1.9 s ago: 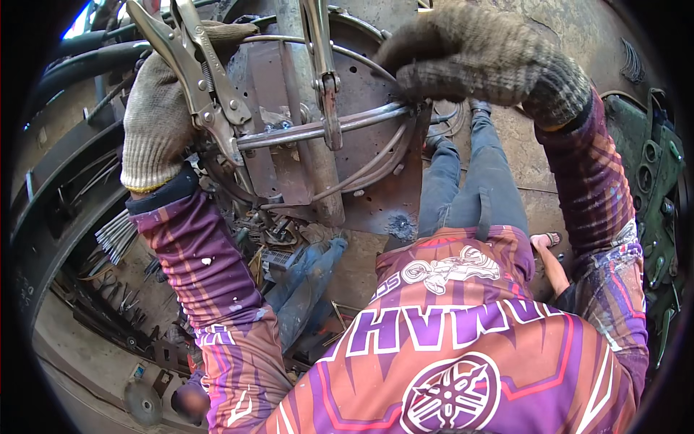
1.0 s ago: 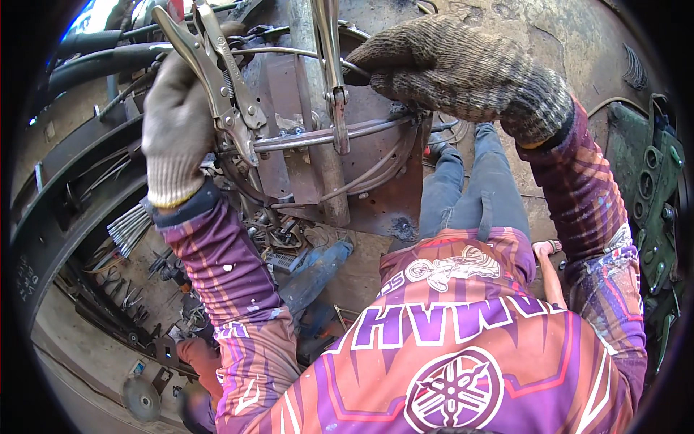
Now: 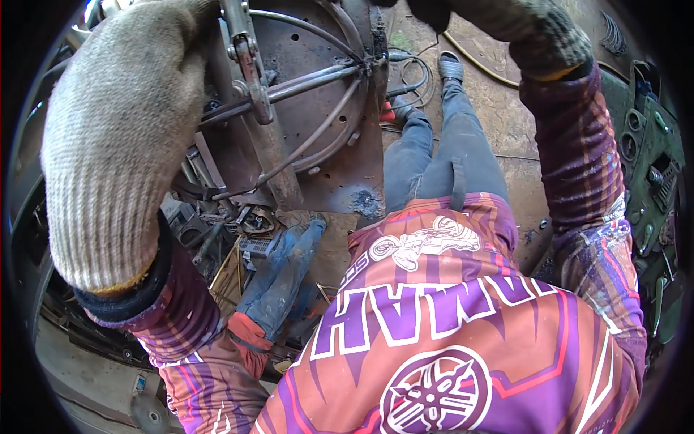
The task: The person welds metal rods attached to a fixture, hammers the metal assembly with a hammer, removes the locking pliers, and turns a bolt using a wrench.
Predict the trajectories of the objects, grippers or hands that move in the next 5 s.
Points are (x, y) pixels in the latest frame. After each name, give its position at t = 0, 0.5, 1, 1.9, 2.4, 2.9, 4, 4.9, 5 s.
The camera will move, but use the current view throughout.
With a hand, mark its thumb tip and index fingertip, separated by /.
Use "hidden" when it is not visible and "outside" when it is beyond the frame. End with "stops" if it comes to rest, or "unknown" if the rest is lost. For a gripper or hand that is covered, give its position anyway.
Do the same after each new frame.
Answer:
curved metal rod: (284, 18) (265, 16) (264, 17) (245, 50) (245, 67) (258, 36) hidden hidden hidden
left hand: (171, 45)/(187, 18) (164, 44)/(184, 14) (156, 52)/(175, 22) (149, 60)/(189, 16) (144, 85)/(175, 37) (152, 56)/(180, 16) outside outside outside
right hand: (326, 28)/(285, 10) (330, 20)/(292, 2) outside (487, 72)/(475, 62) (472, 59)/(457, 52) (467, 59)/(452, 50) (455, 56)/(442, 43) outside outside

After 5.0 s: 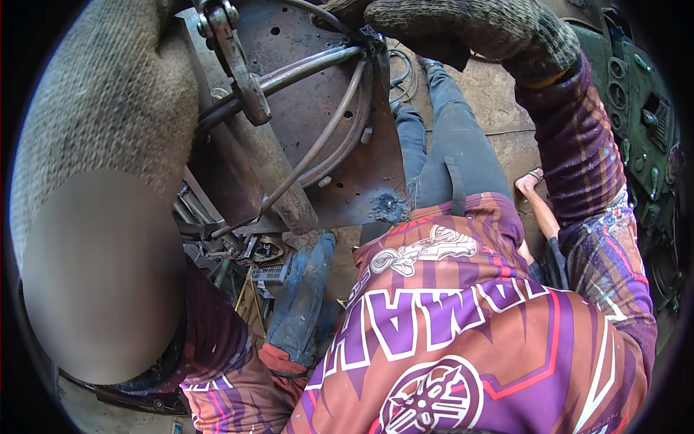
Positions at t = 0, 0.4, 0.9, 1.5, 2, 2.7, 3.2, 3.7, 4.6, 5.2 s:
curved metal rod: hidden (258, 19) (256, 76) stops
welding electrode holder: hidden hidden hidden hidden hidden hidden (595, 177) (527, 192) (516, 186) (514, 191)
left hand: (144, 44)/(153, 18) (142, 65)/(150, 38) (188, 31)/(189, 21) (250, 107)/(220, 101) (267, 93)/(251, 87) (257, 90)/(241, 93) (211, 103)/(207, 93) (198, 108)/(188, 93) (189, 112)/(184, 98) (194, 109)/(182, 100)
right hand: outside outside (489, 53)/(482, 56) unknown

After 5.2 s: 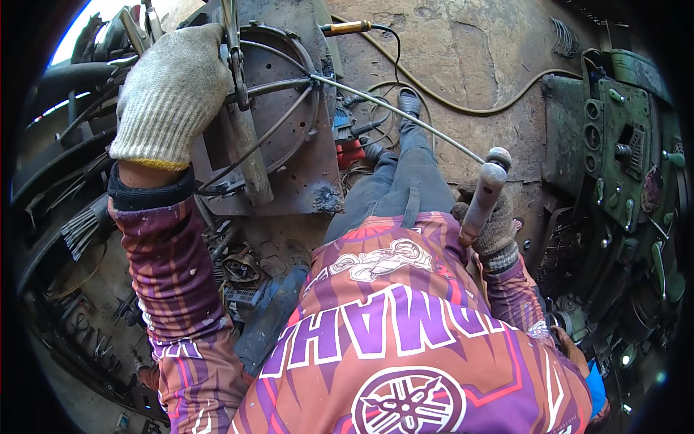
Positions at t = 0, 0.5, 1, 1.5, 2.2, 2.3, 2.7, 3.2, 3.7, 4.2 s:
welding electrode holder: (484, 196) (485, 196) (494, 195) (487, 197) (486, 196) (483, 195) (497, 194) (488, 193) (488, 194) (497, 191)
left hand: (209, 55)/(202, 52) (210, 69)/(205, 52) (216, 52)/(215, 45) (209, 57)/(208, 48) (211, 56)/(203, 49) (209, 59)/(200, 49) (215, 59)/(213, 47) (212, 54)/(208, 48) (214, 57)/(208, 51) (221, 57)/(207, 54)
right hand: (452, 209)/(463, 186) (459, 212)/(477, 177) (459, 208)/(473, 180) (455, 211)/(466, 185) (455, 211)/(468, 183) (455, 211)/(473, 175) (475, 196)/(475, 169) (454, 210)/(465, 179) (453, 213)/(466, 184) (464, 205)/(472, 176)

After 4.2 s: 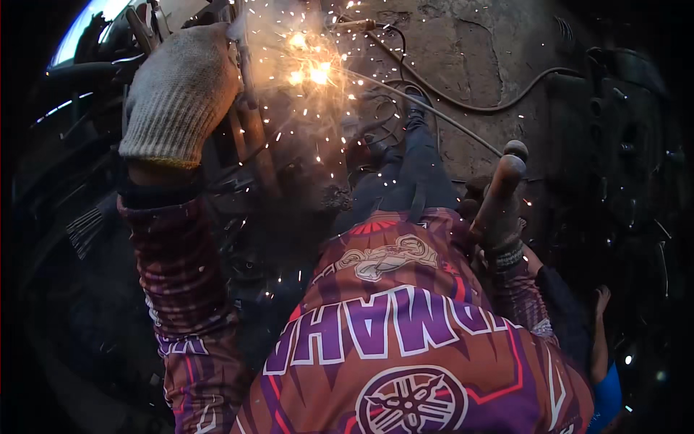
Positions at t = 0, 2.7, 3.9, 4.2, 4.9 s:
welding electrode holder: (500, 190) (537, 110) hidden hidden hidden
left hand: (227, 56)/(213, 54) (199, 114)/(199, 106) (182, 159)/(187, 142) (188, 175)/(191, 162) (171, 171)/(168, 164)
right hand: (467, 203)/(476, 174) (517, 128)/(505, 111) unknown

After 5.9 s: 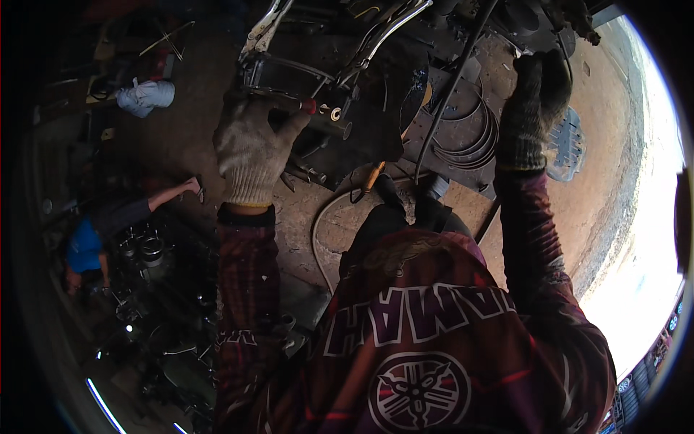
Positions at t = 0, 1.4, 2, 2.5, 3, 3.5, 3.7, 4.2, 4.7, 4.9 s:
left hand: (303, 118)/(285, 104) (290, 113)/(260, 75) (267, 115)/(251, 85) (275, 119)/(257, 83) (284, 118)/(251, 85) (307, 118)/(255, 80) (312, 113)/(258, 75) (295, 112)/(260, 82) (289, 135)/(274, 124) (293, 132)/(283, 127)
right hand: (528, 57)/(542, 49) (388, 139)/(384, 118) (340, 138)/(327, 106) (336, 131)/(324, 102) (337, 137)/(326, 110) (367, 165)/(353, 133) (386, 175)/(380, 143) (410, 171)/(403, 144) (435, 172)/(436, 151) (442, 173)/(441, 154)

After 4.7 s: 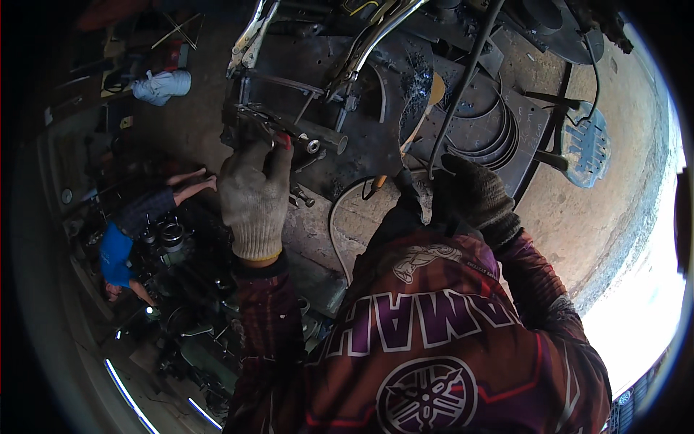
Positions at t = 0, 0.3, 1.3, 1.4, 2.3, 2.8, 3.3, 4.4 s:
orange angle grinder: (410, 141) (410, 141) (410, 141) (410, 141) (410, 141) (410, 141) (422, 141) (417, 161)
left hand: (284, 149)/(269, 139) (291, 143)/(282, 137) (286, 152)/(281, 140) (308, 183)/(310, 174) (372, 372)/(369, 387) (425, 196)/(423, 178) (428, 124)/(406, 118) (433, 162)/(411, 153)
right hand: (441, 181)/(445, 158) (450, 181)/(451, 160) (468, 193)/(469, 174) (471, 193)/(473, 174) (477, 217)/(485, 200) (520, 222)/(525, 204) (572, 254)/(571, 250) (553, 210)/(553, 196)

